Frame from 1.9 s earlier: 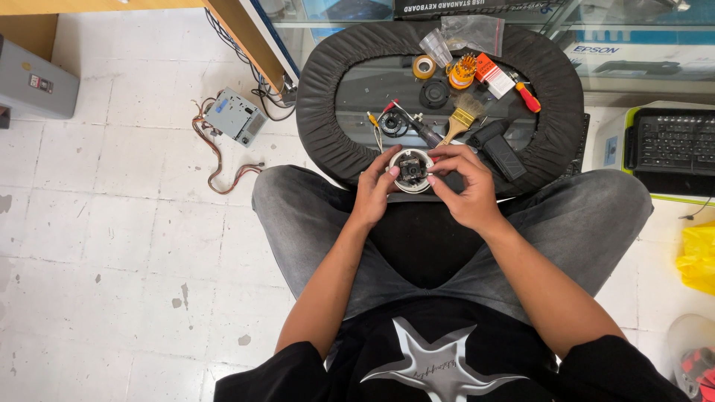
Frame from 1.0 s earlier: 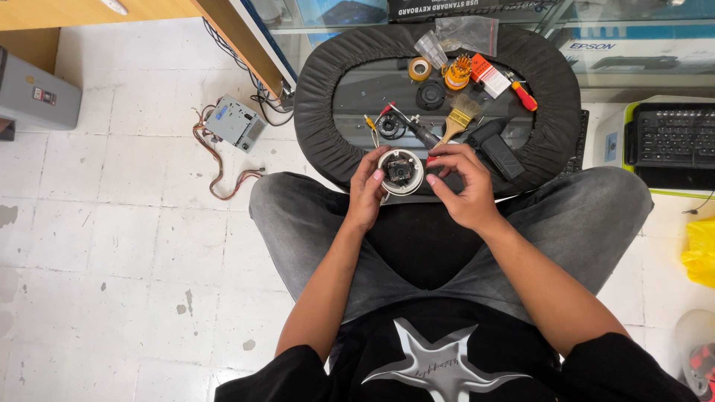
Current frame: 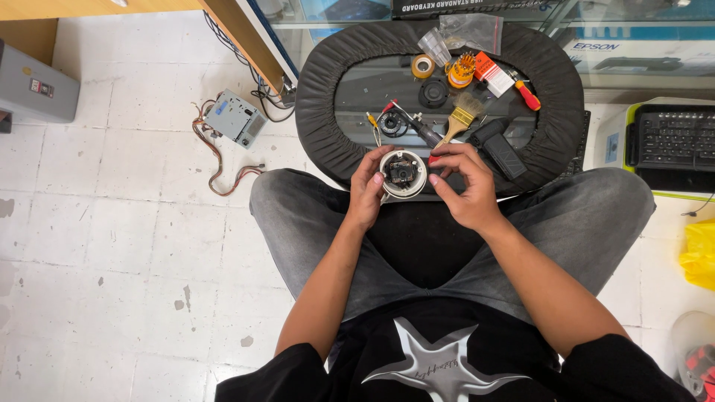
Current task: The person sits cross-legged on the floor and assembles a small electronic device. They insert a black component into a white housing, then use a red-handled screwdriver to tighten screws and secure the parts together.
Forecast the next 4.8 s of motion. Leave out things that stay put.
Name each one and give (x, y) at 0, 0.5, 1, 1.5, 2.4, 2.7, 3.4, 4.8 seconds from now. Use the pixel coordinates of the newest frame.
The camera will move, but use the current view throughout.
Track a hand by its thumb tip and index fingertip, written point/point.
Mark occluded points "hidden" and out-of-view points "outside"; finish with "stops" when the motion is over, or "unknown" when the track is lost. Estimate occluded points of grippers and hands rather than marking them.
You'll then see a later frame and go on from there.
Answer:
left hand: (378, 171)/(388, 145) (380, 173)/(390, 145) (393, 176)/(394, 150) (403, 177)/(399, 151) (408, 178)/(400, 152) (408, 176)/(401, 150) (416, 184)/(403, 149) (374, 166)/(394, 145)
right hand: (430, 173)/(430, 163) (429, 175)/(431, 163) (413, 194)/(423, 161) (417, 192)/(423, 159) (418, 190)/(422, 168) (420, 190)/(420, 166) (426, 192)/(423, 165) (421, 185)/(425, 166)

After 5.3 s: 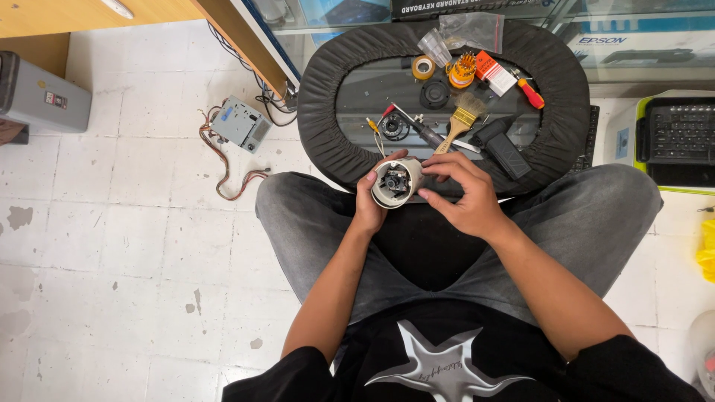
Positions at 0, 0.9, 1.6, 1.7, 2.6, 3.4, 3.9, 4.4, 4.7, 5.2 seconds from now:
white security camera housing with black lens module: (395, 182) (412, 174) (411, 176) (412, 176) (415, 181) (421, 180) (419, 177) (413, 176) stops
left hand: (372, 171)/(402, 149) (406, 182)/(393, 148) (401, 182)/(395, 150) (401, 182)/(395, 151) (409, 182)/(403, 156) (414, 181)/(408, 147) (410, 176)/(406, 149) (417, 181)/(406, 153) stops
right hand: (419, 188)/(422, 170) (430, 173)/(439, 159) (421, 184)/(420, 160) (422, 184)/(418, 160) (423, 192)/(420, 175) (425, 201)/(427, 146) (422, 196)/(430, 149) (427, 185)/(427, 176) stops

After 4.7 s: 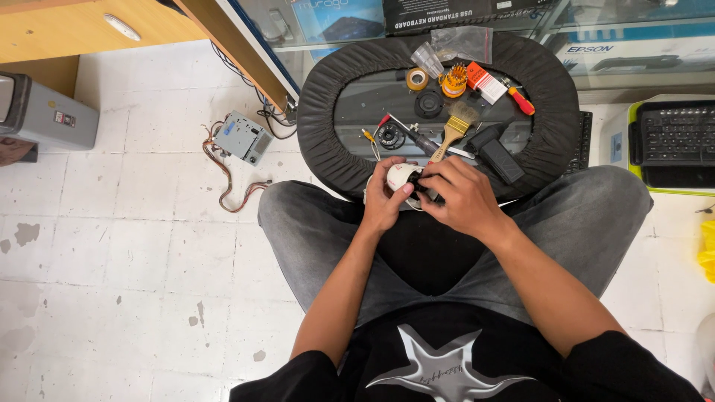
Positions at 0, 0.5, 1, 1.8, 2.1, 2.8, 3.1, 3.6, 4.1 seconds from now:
white security camera housing with black lens module: (407, 182) (407, 181) (406, 181) (403, 176) (379, 164) (352, 166) (343, 164) (356, 162) (354, 158)
left hand: (411, 185)/(402, 158) (411, 186)/(402, 158) (408, 184)/(401, 158) (384, 174)/(389, 154) (363, 169)/(361, 149) (333, 172)/(335, 152) (321, 170)/(330, 150) (333, 164)/(341, 147) (338, 161)/(340, 146)
right hand: (421, 188)/(422, 185) (422, 187)/(420, 181) (419, 186)/(418, 184) (445, 171)/(433, 162) (484, 151)/(473, 146) (412, 165)/(408, 157) (396, 142)/(389, 133) (398, 153)/(396, 140) (397, 140)/(393, 132)

